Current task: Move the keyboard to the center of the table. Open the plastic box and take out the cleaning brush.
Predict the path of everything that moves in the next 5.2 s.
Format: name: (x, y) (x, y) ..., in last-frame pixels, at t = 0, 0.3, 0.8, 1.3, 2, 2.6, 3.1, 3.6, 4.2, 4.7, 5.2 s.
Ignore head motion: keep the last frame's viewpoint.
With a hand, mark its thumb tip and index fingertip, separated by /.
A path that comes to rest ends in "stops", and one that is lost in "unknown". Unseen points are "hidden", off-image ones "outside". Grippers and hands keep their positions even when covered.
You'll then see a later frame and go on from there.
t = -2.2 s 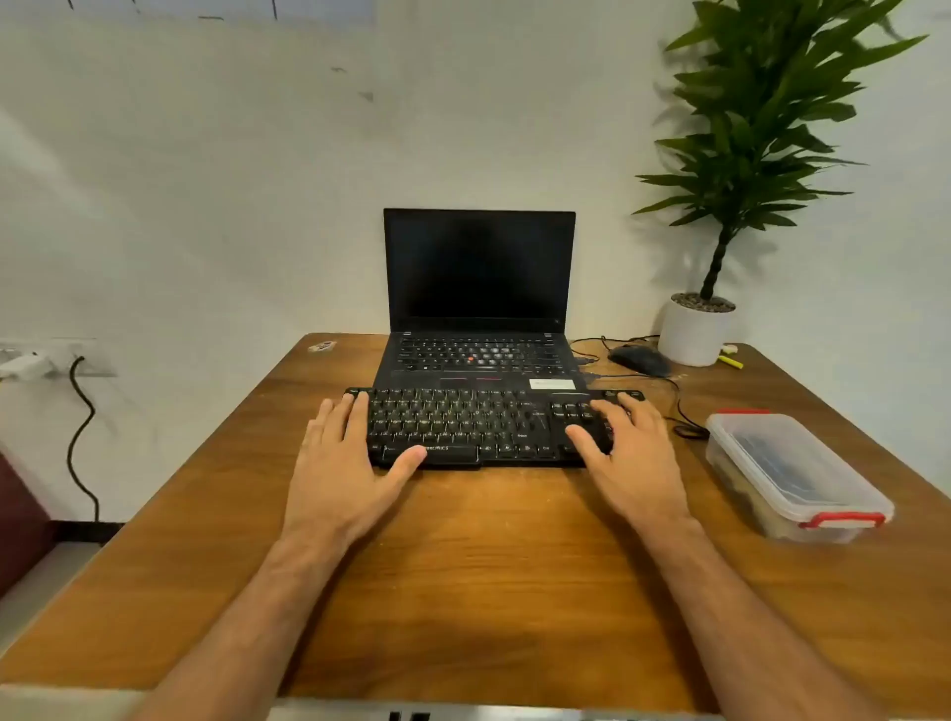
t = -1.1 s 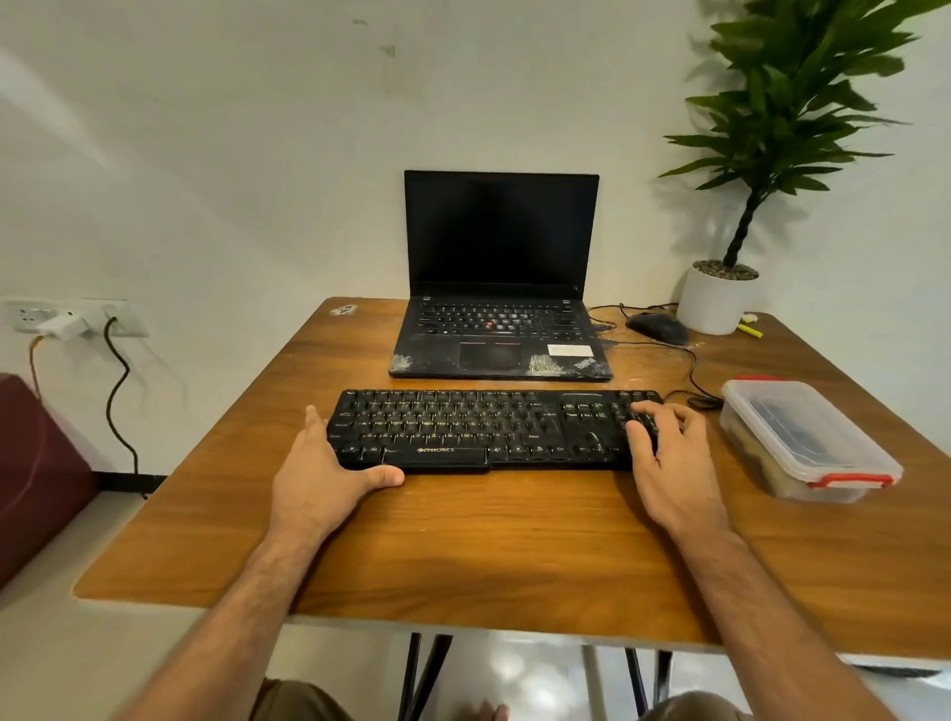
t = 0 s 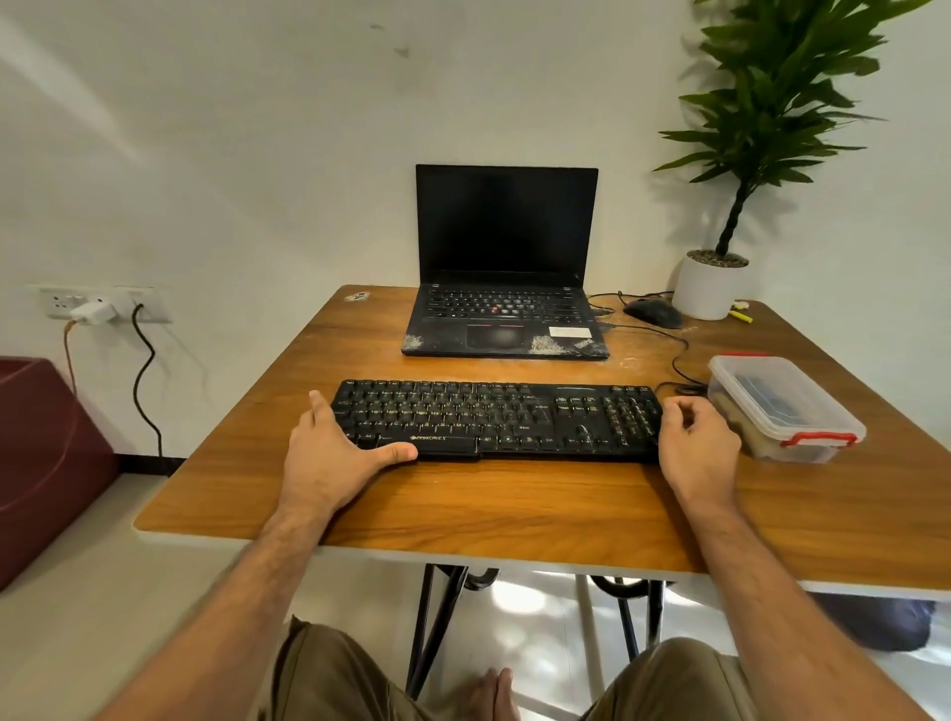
clear plastic box lid: (785, 395) (785, 395) (785, 395) (785, 387) (789, 394) (846, 360) (865, 419) (863, 425) (881, 427) stops
black cleaning brush: hidden hidden hidden hidden hidden (773, 406) (773, 406) (773, 406) (767, 403) (764, 401) (725, 329)
left hand: (420, 448)/(312, 389) (415, 434)/(319, 383) (635, 385)/(625, 348) (744, 351)/(741, 346) (737, 356)/(714, 339) (719, 361)/(704, 354) (731, 369)/(701, 356) (755, 388)/(742, 361) (757, 400)/(733, 360) (753, 400)/(725, 361) (709, 346)/(684, 326)
right hand: (674, 400)/(671, 397) (663, 406)/(662, 394) (756, 393)/(737, 364) (815, 405)/(818, 378) (799, 419)/(809, 382) (885, 387)/(857, 391) (865, 443)/outside (881, 442)/(950, 431) (764, 397)/(772, 391) (746, 397)/(765, 390) (722, 323)/(722, 317)

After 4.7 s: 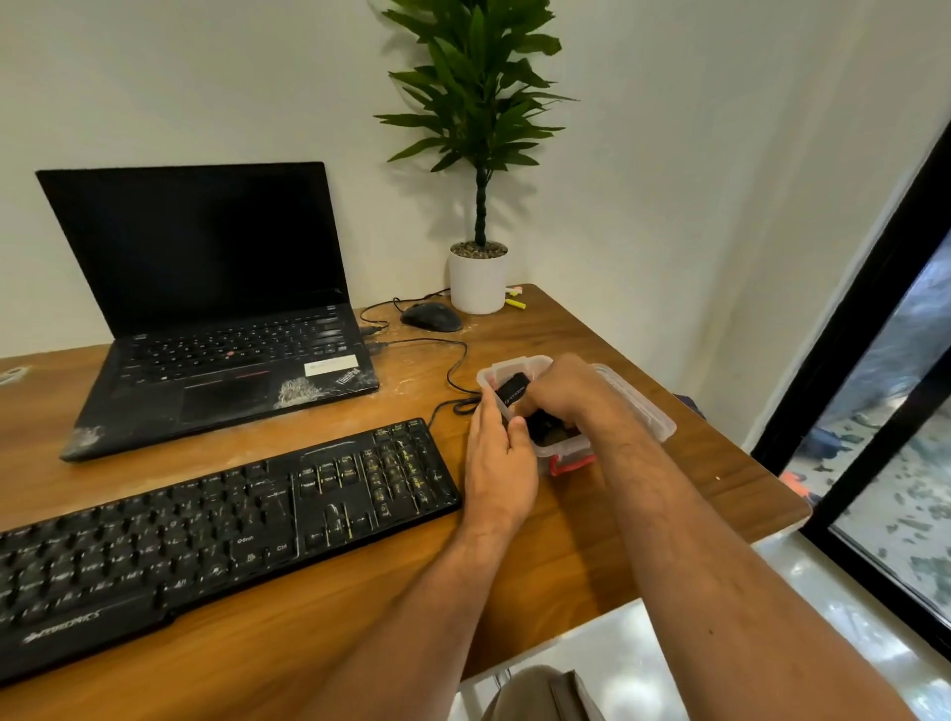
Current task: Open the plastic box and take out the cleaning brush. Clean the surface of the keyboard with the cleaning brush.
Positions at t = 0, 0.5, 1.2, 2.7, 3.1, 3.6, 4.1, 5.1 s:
black cleaning brush: (530, 406) (460, 349) (69, 393) outside outside outside outside outside
left hand: (516, 412)/(485, 372) (442, 376)/(417, 353) (43, 430)/(0, 396) outside outside outside outside outside
right hand: (512, 408)/(530, 393) (453, 343)/(457, 332) (61, 416)/(47, 402) outside outside outside outside outside

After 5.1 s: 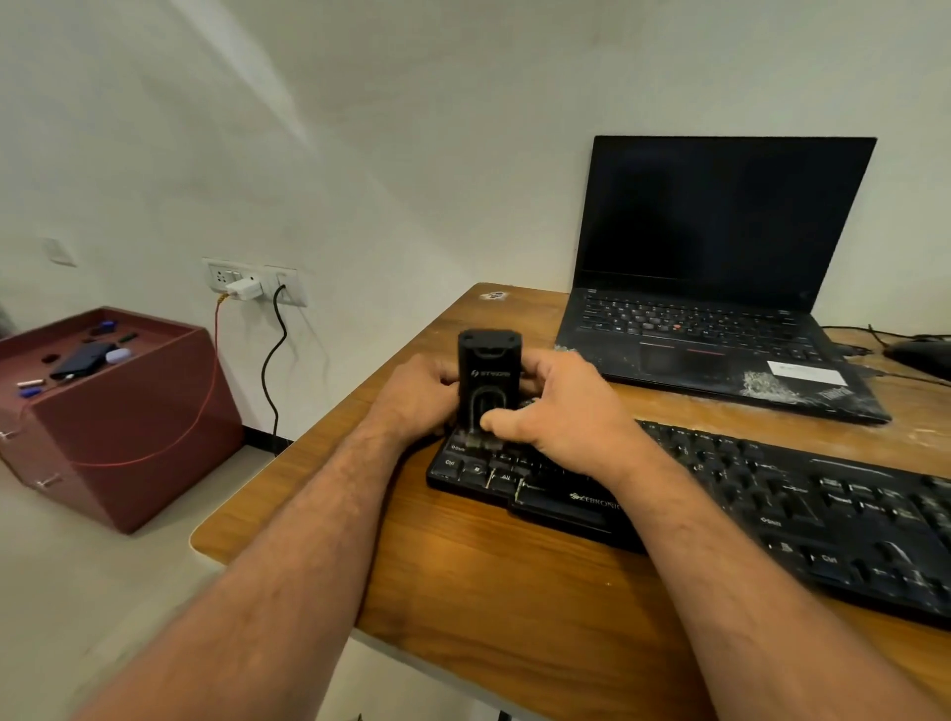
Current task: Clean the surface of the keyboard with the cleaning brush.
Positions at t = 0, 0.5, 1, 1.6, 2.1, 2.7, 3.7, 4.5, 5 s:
black cleaning brush: (489, 384) (515, 357) (531, 349) (540, 351) (560, 349) (552, 354) (550, 361) (539, 361) (535, 368)
left hand: (477, 385)/(478, 398) (478, 383)/(483, 402) (479, 380)/(486, 397) (479, 380)/(488, 392) (482, 381)/(491, 391) (480, 379)/(490, 390) (481, 379)/(493, 389) (510, 397)/(503, 352) (521, 511)/(496, 346)
right hand: (483, 422)/(474, 366) (502, 388)/(507, 353) (518, 378)/(526, 345) (528, 388)/(530, 342) (549, 380)/(556, 352) (543, 381)/(548, 339) (539, 395)/(543, 359) (525, 397)/(528, 357) (522, 397)/(523, 364)

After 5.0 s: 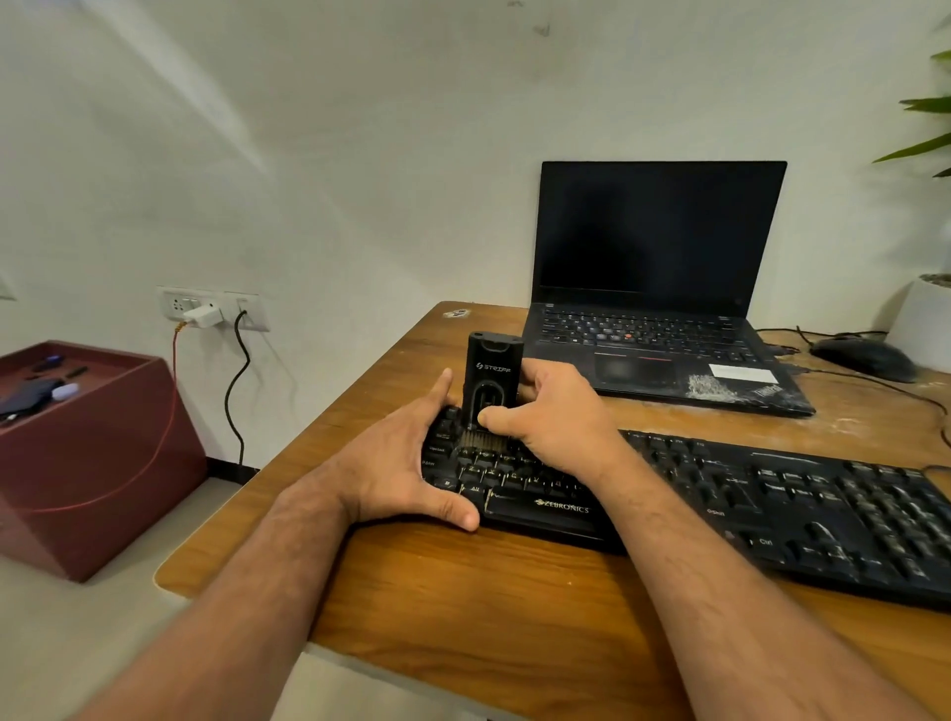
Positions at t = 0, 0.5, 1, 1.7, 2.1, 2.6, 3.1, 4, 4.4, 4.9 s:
black cleaning brush: (492, 384) (487, 391) (473, 420) (447, 426) (462, 419) (469, 406) (485, 418) (492, 402) (507, 387) (510, 372)
left hand: (483, 522)/(455, 364) (481, 528)/(474, 377) (485, 528)/(487, 405) (478, 527)/(481, 419) (467, 538)/(481, 412) (466, 524)/(427, 356) (475, 528)/(458, 383) (488, 521)/(462, 373) (502, 517)/(466, 353) (499, 517)/(465, 354)
right hand: (480, 412)/(480, 381) (478, 423)/(473, 383) (479, 460)/(458, 416) (451, 468)/(432, 417) (460, 464)/(443, 409) (460, 446)/(452, 391) (486, 462)/(464, 411) (487, 438)/(476, 387) (499, 421)/(495, 374) (498, 402)/(504, 358)

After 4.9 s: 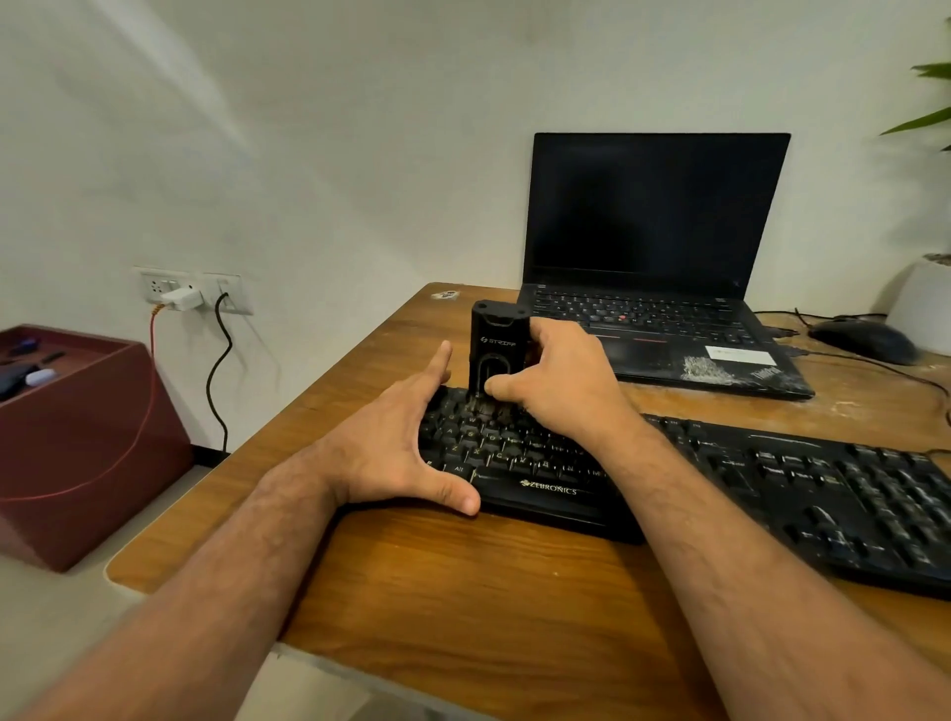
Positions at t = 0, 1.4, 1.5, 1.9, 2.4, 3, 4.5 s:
black cleaning brush: (498, 351) (508, 345) (523, 344) (517, 349) (512, 353) (496, 373) (502, 424)
left hand: (483, 503)/(450, 332) (483, 511)/(454, 341) (483, 512)/(454, 341) (483, 513)/(455, 342) (485, 516)/(482, 377) stops
right hand: (485, 383)/(492, 336) (499, 370)/(510, 318) (513, 366)/(525, 314) (508, 376)/(514, 340) (507, 382)/(512, 347) (497, 409)/(487, 363) (525, 469)/(486, 422)

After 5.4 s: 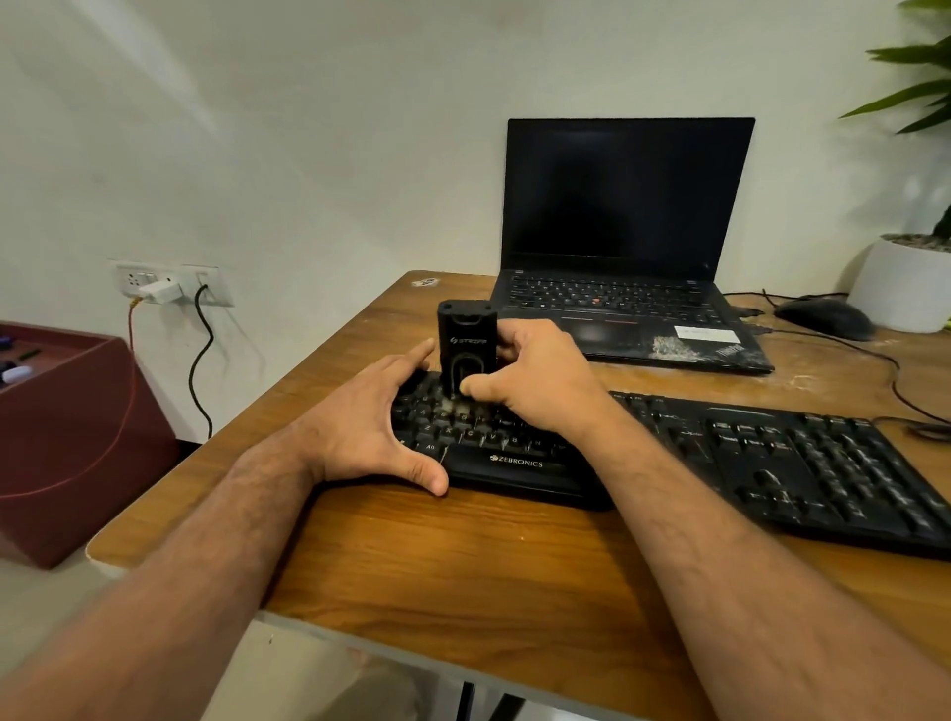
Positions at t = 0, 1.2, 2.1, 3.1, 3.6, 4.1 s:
black cleaning brush: (468, 352) (500, 336) (526, 334) (455, 368) (489, 364) (505, 352)
left hand: (452, 485)/(441, 343) (465, 483)/(440, 338) (467, 479)/(438, 342) (473, 477)/(465, 362) (467, 481)/(437, 340) (465, 484)/(435, 344)
right hand: (461, 387)/(457, 338) (494, 366)/(496, 326) (517, 364)/(517, 326) (459, 404)/(447, 352) (489, 407)/(476, 354) (498, 391)/(491, 340)

